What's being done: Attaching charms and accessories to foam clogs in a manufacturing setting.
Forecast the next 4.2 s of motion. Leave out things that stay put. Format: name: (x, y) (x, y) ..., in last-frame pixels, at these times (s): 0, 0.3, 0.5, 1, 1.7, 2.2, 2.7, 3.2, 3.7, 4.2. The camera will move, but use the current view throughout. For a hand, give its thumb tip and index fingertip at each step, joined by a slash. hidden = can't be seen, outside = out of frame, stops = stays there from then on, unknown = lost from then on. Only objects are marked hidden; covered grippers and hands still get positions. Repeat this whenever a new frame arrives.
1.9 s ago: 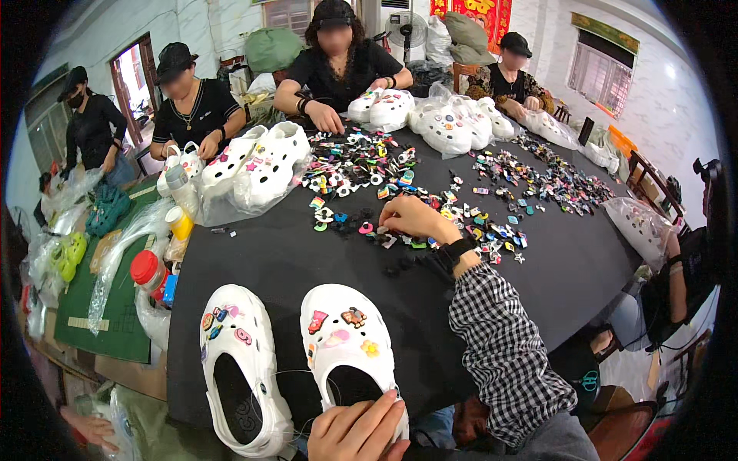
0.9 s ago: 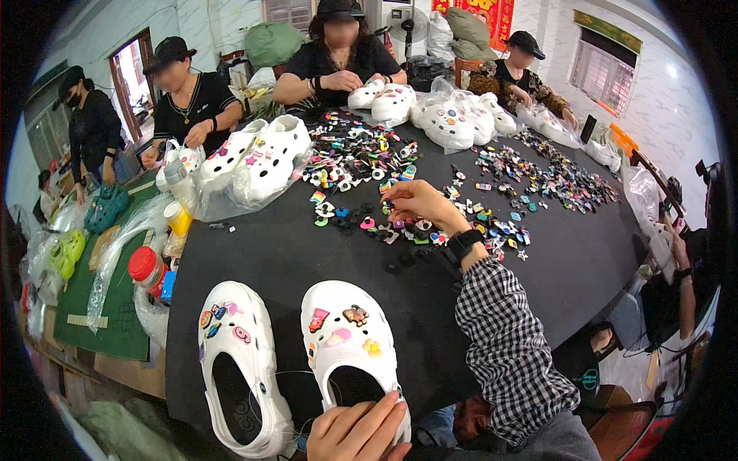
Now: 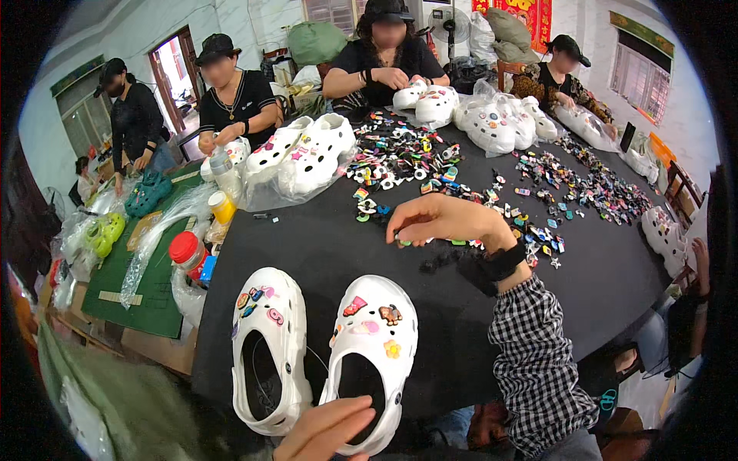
white clog with bear and flower charms: (369, 355) (374, 355) (378, 353) (358, 352) (367, 357) (367, 357) (347, 360) (342, 353) stops
small green charm: (401, 242) (382, 262) (380, 270) (384, 286) (392, 319) (407, 313) (389, 327) hidden hidden hidden
left hand: (371, 451)/(366, 407) (345, 420)/(355, 370) (365, 355)/(382, 337) (354, 381)/(365, 364) (378, 399)/(386, 383) (390, 404)/(397, 392) (358, 406)/(354, 384) (351, 411)/(338, 386) stops
right hand: (402, 237)/(393, 240) (377, 257)/(369, 261) (376, 263)/(372, 265) (373, 287)/(362, 288) (380, 351)/(374, 324) (398, 340)/(383, 313) (378, 346)/(374, 323) (417, 212)/(410, 195) (503, 209)/(501, 207) (500, 211)/(497, 207)

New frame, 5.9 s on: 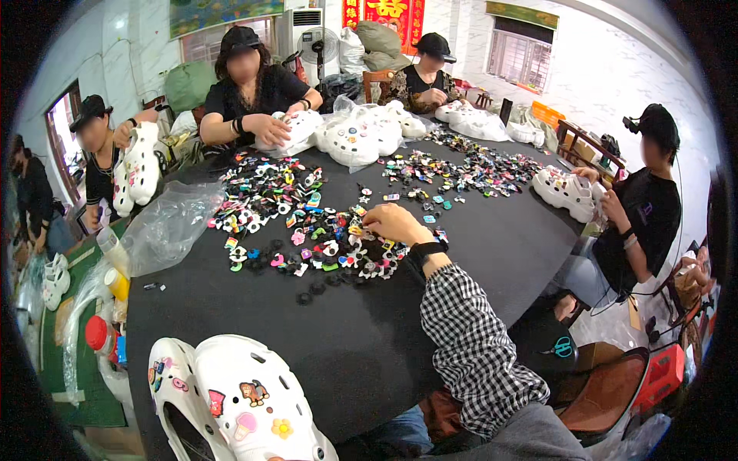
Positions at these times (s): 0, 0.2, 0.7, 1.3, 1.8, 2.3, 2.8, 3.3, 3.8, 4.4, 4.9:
white clog with bear and flower charms: (254, 403) (249, 403) (253, 399) (261, 402) (266, 404) (266, 405) (272, 403) (268, 407) (268, 405) (277, 404) (277, 404)
small pale charm: hidden hidden hidden hidden hidden hidden hidden (348, 230) (309, 354) (285, 409) (259, 406)
left hand: (291, 456)/(264, 439) (277, 455)/(259, 439) (269, 458)/(268, 438) (287, 452)/(272, 438) (294, 452)/(286, 435) (296, 452)/(284, 435) (300, 457)/(291, 441) (311, 454)/(300, 434) (301, 447)/(290, 426) (318, 445)/(305, 423) (323, 447)/(309, 426)
right hand: (368, 228)/(367, 223) (373, 220)/(370, 219) (362, 215)/(359, 215) (379, 216)/(373, 214) (405, 235)/(403, 233) (337, 229)/(335, 224) (377, 218)/(380, 217) (347, 231)/(349, 226) (316, 354)/(302, 352) (297, 409)/(289, 397) (276, 405)/(264, 396)

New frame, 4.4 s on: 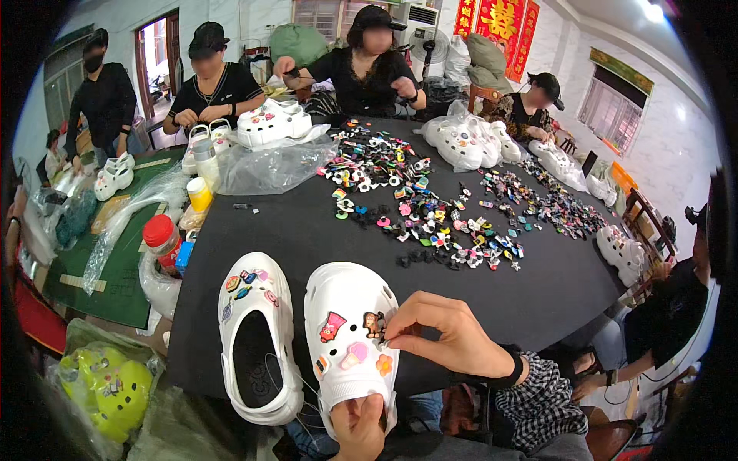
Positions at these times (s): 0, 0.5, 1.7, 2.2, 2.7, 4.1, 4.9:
white clog with bear and flower charms: (352, 346) (357, 344) (370, 348) (380, 351) (378, 358) (380, 359) (362, 349)
small pale charm: (384, 343) (375, 330) (365, 341) (379, 345) hidden hidden hidden
left hand: (378, 393)/(368, 372) (385, 395)/(376, 374) (389, 398)/(395, 389) (394, 395)/(387, 373) (401, 397)/(390, 369) (404, 401)/(395, 375) (375, 377)/(389, 367)
right hand: (395, 346)/(394, 333) (392, 332)/(387, 321) (382, 350)/(377, 332) (394, 352)/(395, 337) (403, 342)/(345, 289) (400, 343)/(358, 302) (389, 402)/(394, 359)

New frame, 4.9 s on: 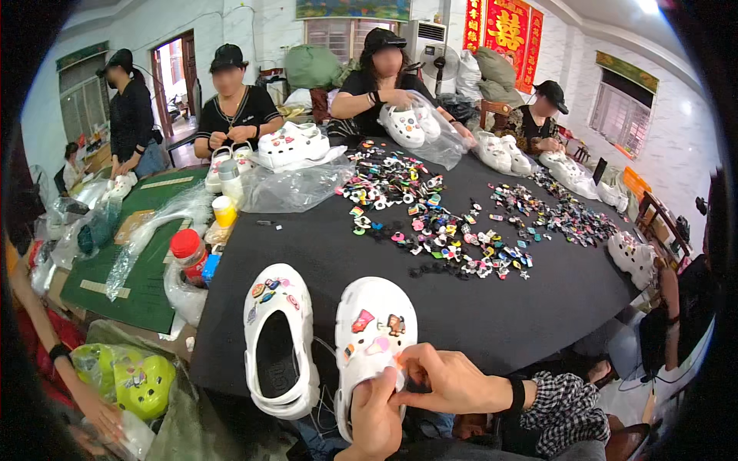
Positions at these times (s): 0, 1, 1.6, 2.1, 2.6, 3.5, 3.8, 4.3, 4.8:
white clog with bear and flower charms: (375, 352) (372, 330) (388, 314) (425, 257) (192, 301) (160, 202) stops
white clog with planet charms: (279, 339) (285, 339) (305, 339) (252, 279) (92, 317) (174, 219) stops
pair of white clogs in clear plastic bag: (129, 438) (129, 438) (129, 438) (129, 438) (129, 438) (113, 440) (82, 378) (270, 292) (292, 300)
left hand: (385, 375)/(398, 365) (249, 374)/(245, 346) (245, 387)/(255, 351) (239, 380)/(227, 364) (237, 375)/(231, 359) (140, 456)/(121, 453) (157, 434)/(106, 448) (257, 376)/(235, 334) (259, 362)/(253, 328)
right hand: (397, 398)/(403, 359) (363, 345)/(351, 306) (348, 384)/(331, 370) (177, 238)/(196, 222) (67, 278)/(75, 279) (120, 443)/(133, 434) (60, 361)/(78, 377) (370, 347)/(367, 348) (362, 407)/(363, 411)

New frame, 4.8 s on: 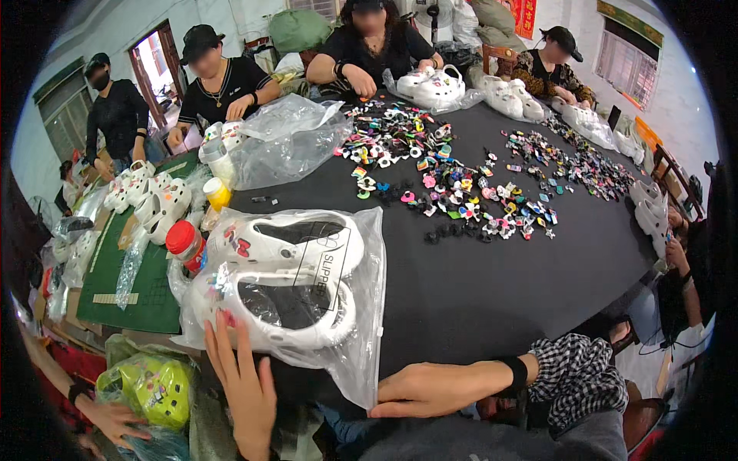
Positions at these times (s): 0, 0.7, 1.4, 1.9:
left hand: (263, 361)/(251, 327) (348, 392)/(343, 388) (351, 401)/(341, 397) (349, 400)/(340, 396)
right hand: (377, 407)/(380, 406) (368, 333)/(380, 349) (378, 220)/(388, 235) (386, 207)/(392, 221)

